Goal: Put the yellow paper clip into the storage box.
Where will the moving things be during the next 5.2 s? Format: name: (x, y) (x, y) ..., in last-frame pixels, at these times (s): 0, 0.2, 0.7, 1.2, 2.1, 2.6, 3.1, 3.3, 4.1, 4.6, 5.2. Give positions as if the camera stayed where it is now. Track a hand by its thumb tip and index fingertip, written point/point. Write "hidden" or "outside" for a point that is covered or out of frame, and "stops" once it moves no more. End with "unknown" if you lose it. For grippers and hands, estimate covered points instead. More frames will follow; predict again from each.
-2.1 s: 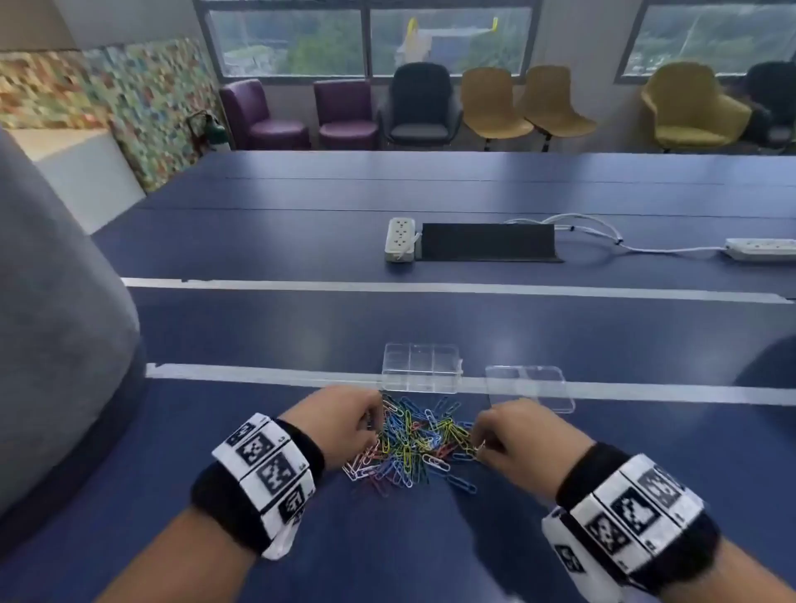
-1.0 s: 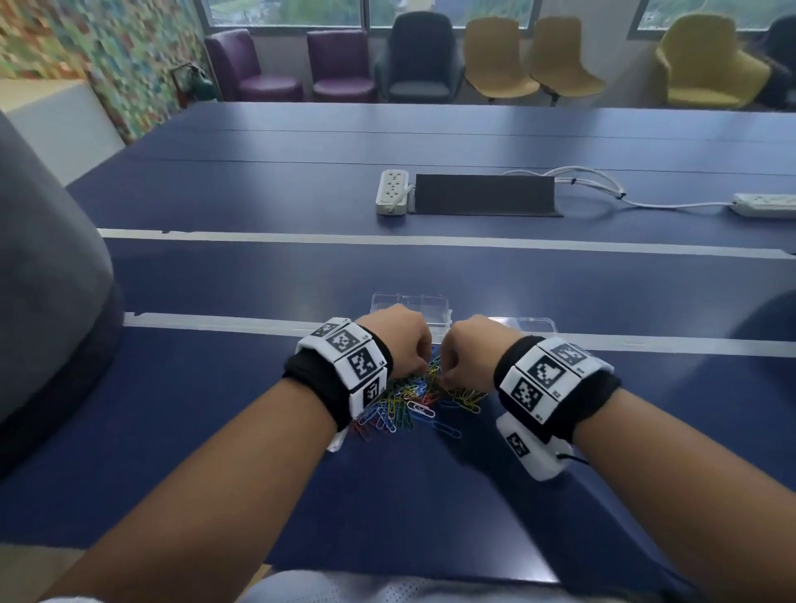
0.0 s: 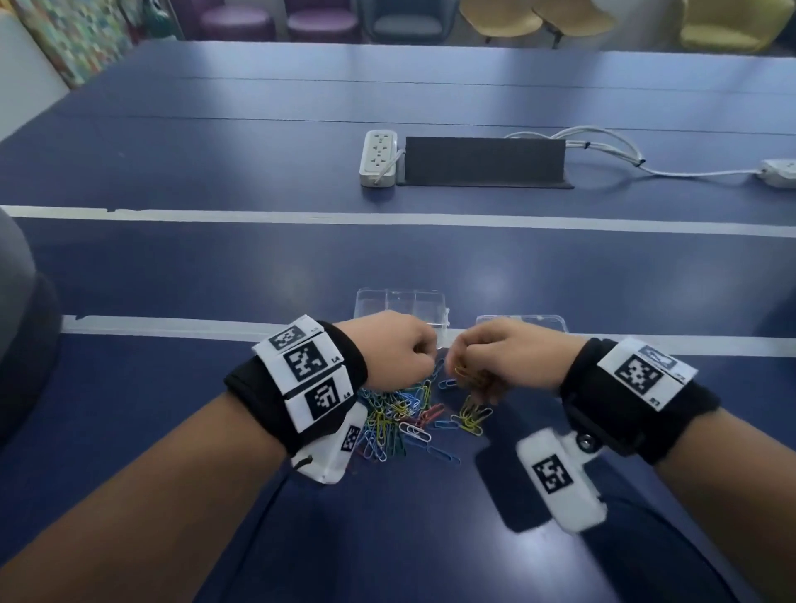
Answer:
bunch of yellow paper clips: (469, 373) (484, 363) (487, 373) (477, 370) (445, 330) (428, 310) stops
left hand: (427, 356)/(423, 368) (438, 381)/(437, 377) (422, 381)/(430, 379) (431, 379)/(428, 380) (421, 290)/(429, 288) (429, 305)/(439, 275) (417, 284)/(437, 268) (425, 336)/(425, 332) (407, 386)/(413, 392) (398, 378)/(394, 380) (370, 346)/(379, 358)
right hand: (463, 361)/(449, 376) (453, 384)/(464, 379) (465, 406)/(468, 398) (456, 390)/(449, 382) (437, 291)/(424, 282) (456, 276)/(435, 275) (473, 305)/(449, 304) (460, 351)/(443, 354) (466, 416)/(446, 421) (465, 444)/(445, 447) (402, 376)/(419, 380)

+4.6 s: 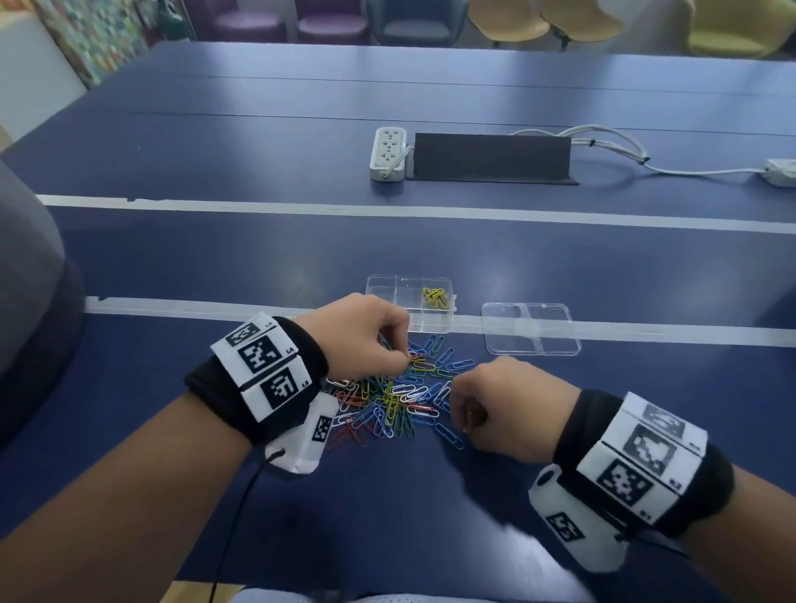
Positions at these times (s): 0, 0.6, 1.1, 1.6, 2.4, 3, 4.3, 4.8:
yellow paper clip: hidden hidden (416, 358) (425, 328) hidden hidden hidden hidden
left hand: (406, 357)/(402, 359) (379, 326)/(388, 338) (379, 391)/(359, 380) (378, 373)/(361, 376) (398, 322)/(396, 317) (426, 270)/(438, 271) (421, 312)/(414, 306) (438, 269)/(433, 277)
right hand: (470, 421)/(450, 424) (410, 357)/(426, 363) (420, 360)/(431, 358) (435, 323)/(417, 332) (457, 290)/(435, 298) (457, 269)/(428, 236) (451, 283)/(443, 285) (460, 291)/(449, 287)

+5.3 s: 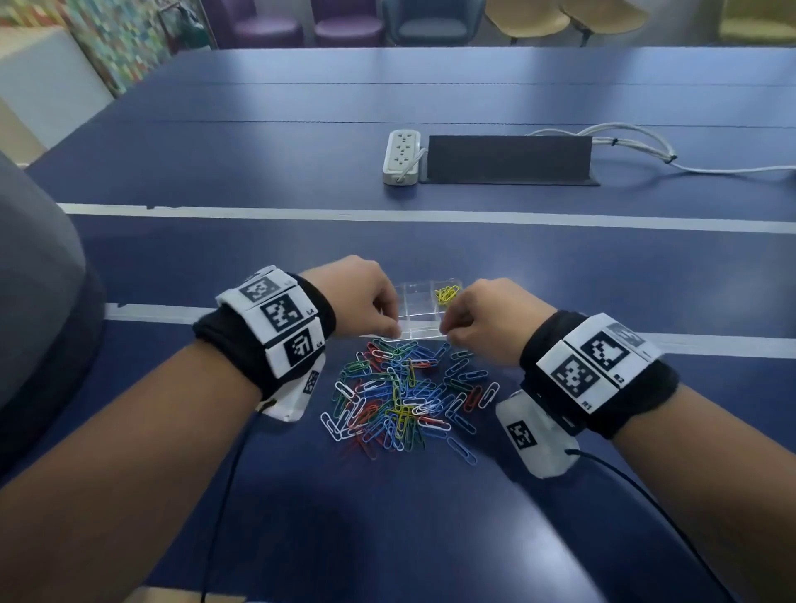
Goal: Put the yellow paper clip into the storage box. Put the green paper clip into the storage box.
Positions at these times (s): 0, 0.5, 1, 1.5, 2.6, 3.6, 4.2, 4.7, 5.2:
left hand: (405, 327)/(395, 327) (398, 342)/(394, 349) (408, 339)/(402, 342) (395, 341)/(399, 341) (356, 368)/(337, 365) (353, 338)/(360, 352) (364, 365)/(361, 356) (350, 343)/(348, 345) (347, 324)/(361, 330)
right hand: (454, 327)/(439, 335) (459, 339)/(452, 343) (467, 360)/(486, 362) (466, 355)/(482, 365) (450, 370)/(464, 374) (430, 357)/(414, 357) (380, 337)/(381, 339) (384, 330)/(383, 330) (380, 357)/(384, 343)

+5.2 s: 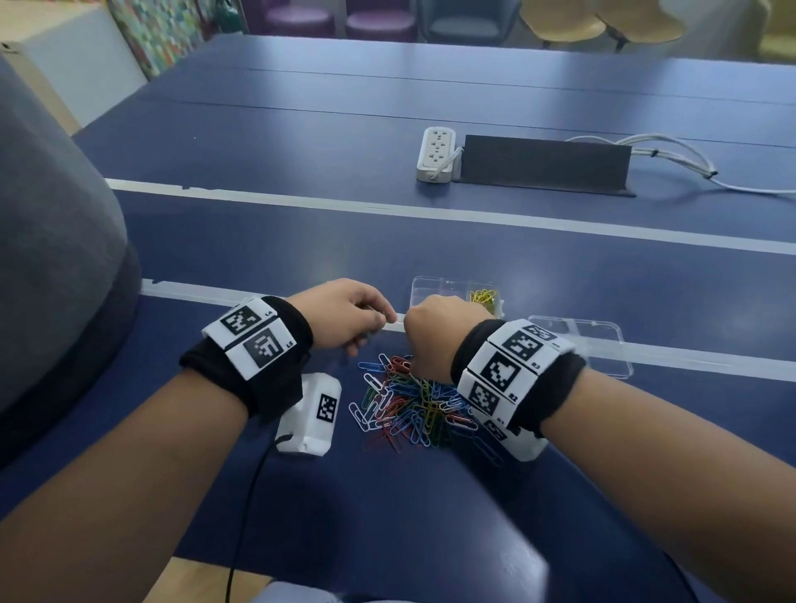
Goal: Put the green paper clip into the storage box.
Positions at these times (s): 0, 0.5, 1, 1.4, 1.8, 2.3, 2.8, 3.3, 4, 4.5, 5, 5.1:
left hand: (379, 317)/(393, 324) (411, 290)/(421, 288) (419, 266)/(430, 268) (422, 273)/(447, 263) (408, 259)/(424, 251) (390, 281)/(401, 279) (423, 354)/(422, 351) (405, 379)/(409, 372) (376, 385)/(356, 377) (373, 375)/(374, 367) (378, 350)/(394, 351) (383, 342)/(399, 347)
right hand: (410, 352)/(413, 339) (424, 353)/(435, 350) (427, 352)/(428, 345) (422, 369)/(434, 358) (427, 280)/(440, 283) (430, 262)/(420, 261) (447, 336)/(439, 345) (444, 346)/(463, 348) (439, 352)/(428, 354) (452, 375)/(455, 376) (432, 386)/(424, 387) (437, 374)/(425, 384)

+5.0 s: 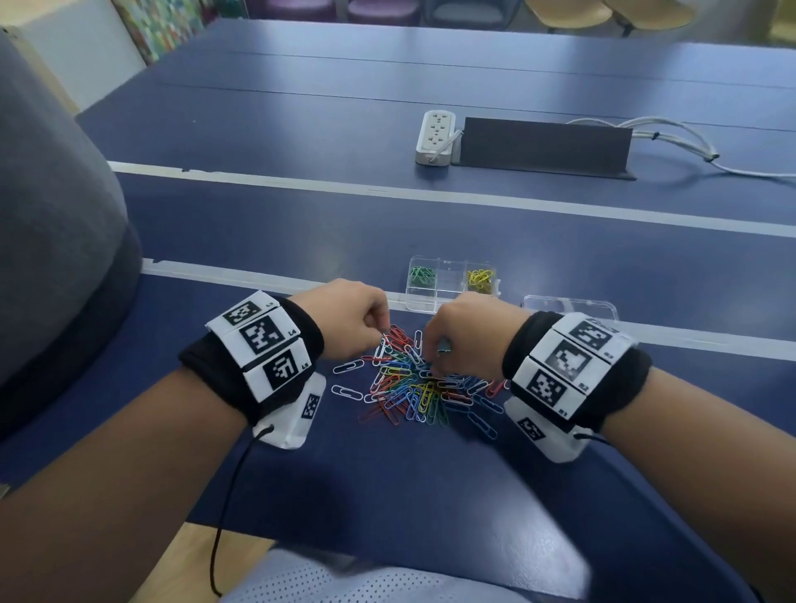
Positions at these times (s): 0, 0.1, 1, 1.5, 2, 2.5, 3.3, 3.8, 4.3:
bunch of green paper clips: (444, 348) (445, 342) (454, 345) (445, 339) (458, 374) (469, 351) (487, 314) hidden hidden
left hand: (375, 326)/(391, 328) (380, 318)/(396, 324) (403, 335)/(402, 341) (403, 345)/(405, 355) (415, 381)/(415, 366) (407, 370)/(395, 365) (414, 336)/(418, 335) (425, 257)/(431, 246) (429, 259)/(439, 237)
right hand: (428, 362)/(421, 364) (433, 350)/(421, 360) (437, 359)/(435, 359) (441, 362)/(423, 354) (439, 391)/(445, 383) (418, 415)/(455, 398) (466, 311)/(478, 314) (445, 258)/(438, 261) (450, 259)/(436, 254)

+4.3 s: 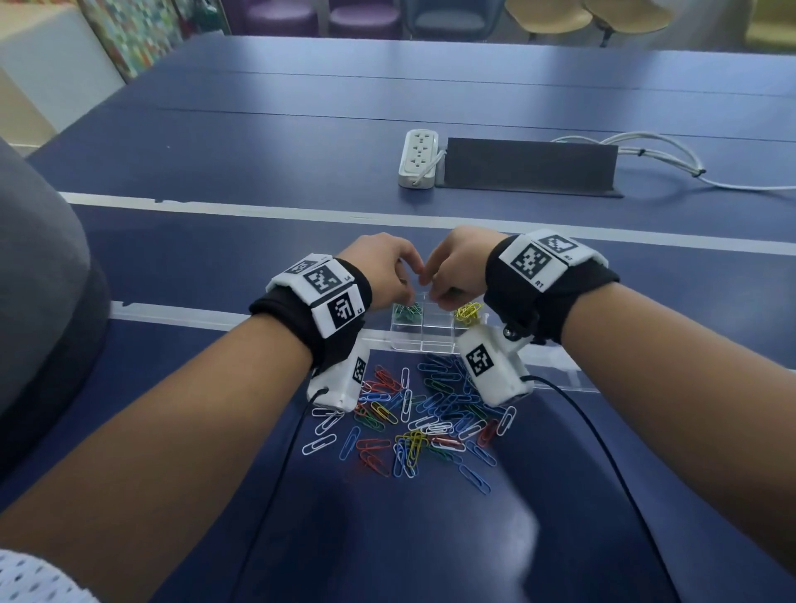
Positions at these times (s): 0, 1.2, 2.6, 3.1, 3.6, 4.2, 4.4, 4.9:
left hand: (413, 296)/(423, 271) (405, 306)/(409, 305) (383, 282)/(391, 269) (387, 371)/(381, 368) (417, 397)/(419, 386) (418, 397)/(412, 392) (429, 388)/(423, 388) (375, 364)/(381, 373)
right hand: (434, 295)/(420, 289) (448, 286)/(428, 292) (417, 272)/(388, 272) (450, 346)/(441, 355) (432, 366)/(442, 371) (429, 380)/(462, 378) (472, 371)/(464, 375) (472, 388)/(495, 404)

